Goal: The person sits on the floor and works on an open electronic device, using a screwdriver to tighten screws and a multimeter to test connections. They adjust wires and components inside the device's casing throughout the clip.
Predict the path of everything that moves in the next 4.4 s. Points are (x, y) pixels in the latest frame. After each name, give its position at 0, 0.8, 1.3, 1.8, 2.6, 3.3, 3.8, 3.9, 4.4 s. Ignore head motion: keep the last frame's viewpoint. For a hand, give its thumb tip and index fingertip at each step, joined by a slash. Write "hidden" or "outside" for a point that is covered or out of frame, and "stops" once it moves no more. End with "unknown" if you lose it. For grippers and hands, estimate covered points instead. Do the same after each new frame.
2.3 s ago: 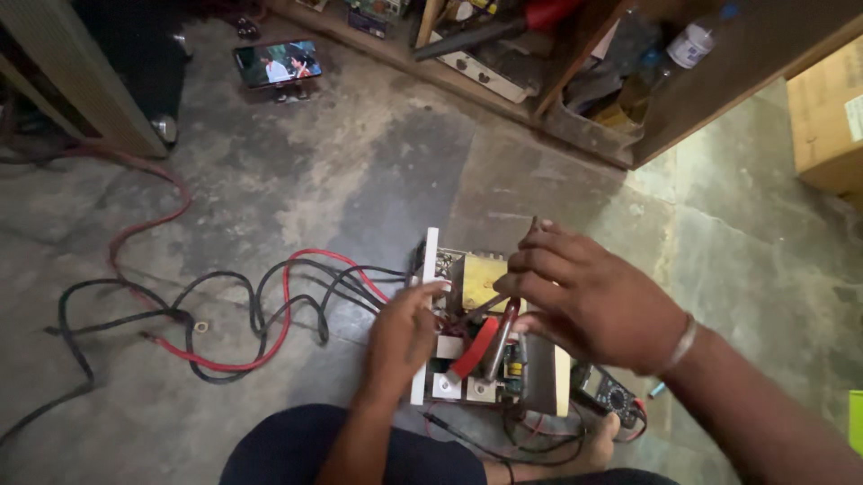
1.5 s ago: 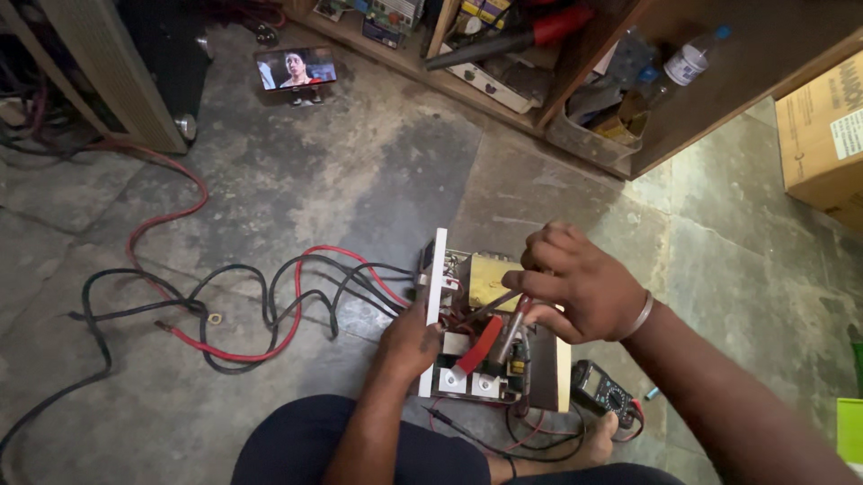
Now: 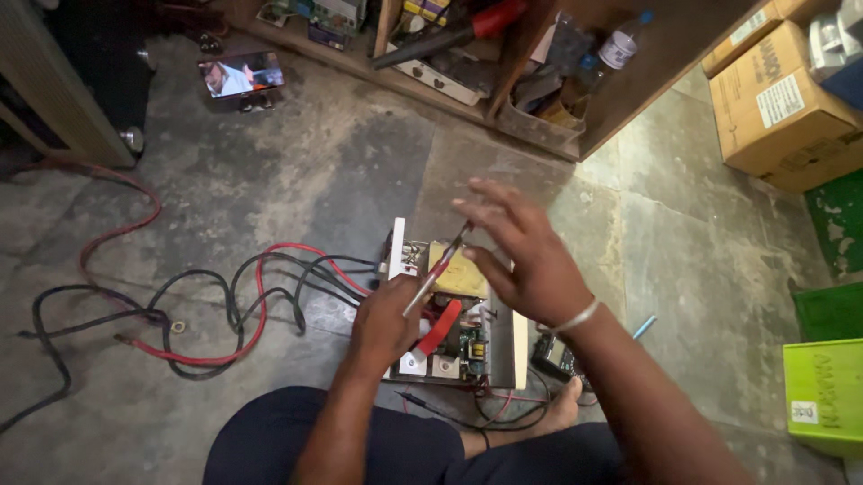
red T-handle socket wrench: (434, 275) (321, 201) (481, 217) (726, 243) (549, 361) (545, 358) (551, 360) (560, 351) (597, 243)
left hand: (421, 294)/(427, 281) (339, 254)/(325, 227) (465, 312)/(460, 276) (459, 316)/(455, 291) (492, 343)/(497, 314) (486, 337)/(493, 311) (485, 337)/(493, 310) (492, 328)/(496, 301) (385, 298)/(375, 280)
right hand: (473, 256)/(463, 211) (552, 303)/(550, 291) (517, 326)/(509, 329) (629, 336)/(607, 330) (518, 446)/(503, 448) (518, 442)/(506, 443) (524, 445)/(508, 447) (529, 446)/(515, 451) (584, 290)/(577, 291)

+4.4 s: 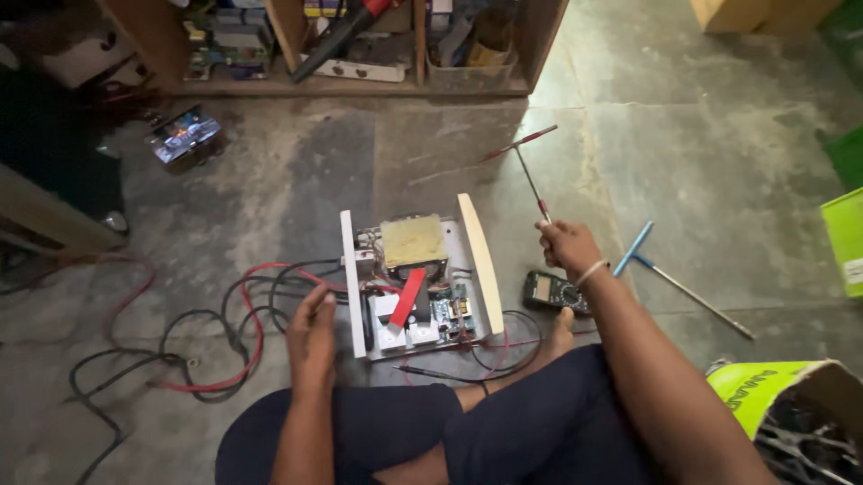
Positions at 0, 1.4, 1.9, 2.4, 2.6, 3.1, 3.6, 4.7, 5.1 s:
red T-handle socket wrench: (531, 183) (491, 204) stops
black multimeter with test leads: (557, 292) (557, 292) (557, 292) (557, 292) (557, 292) (557, 292) (557, 292) (541, 237) (453, 338)
left hand: (335, 300)/(327, 287) (448, 347)/(437, 321) (449, 345)/(440, 317) (446, 343)/(441, 324) (444, 341)/(441, 323) (440, 335)/(437, 309) (379, 316)/(369, 296) (339, 286)/(332, 274) (465, 406)/(461, 348)
right hand: (541, 232)/(537, 235) (473, 322)/(466, 310) (464, 319)/(465, 314) (461, 325)/(461, 314) (461, 319)/(464, 312) (458, 323)/(461, 311) (520, 280)/(513, 260) (531, 264)/(549, 213) (452, 381)/(457, 290)

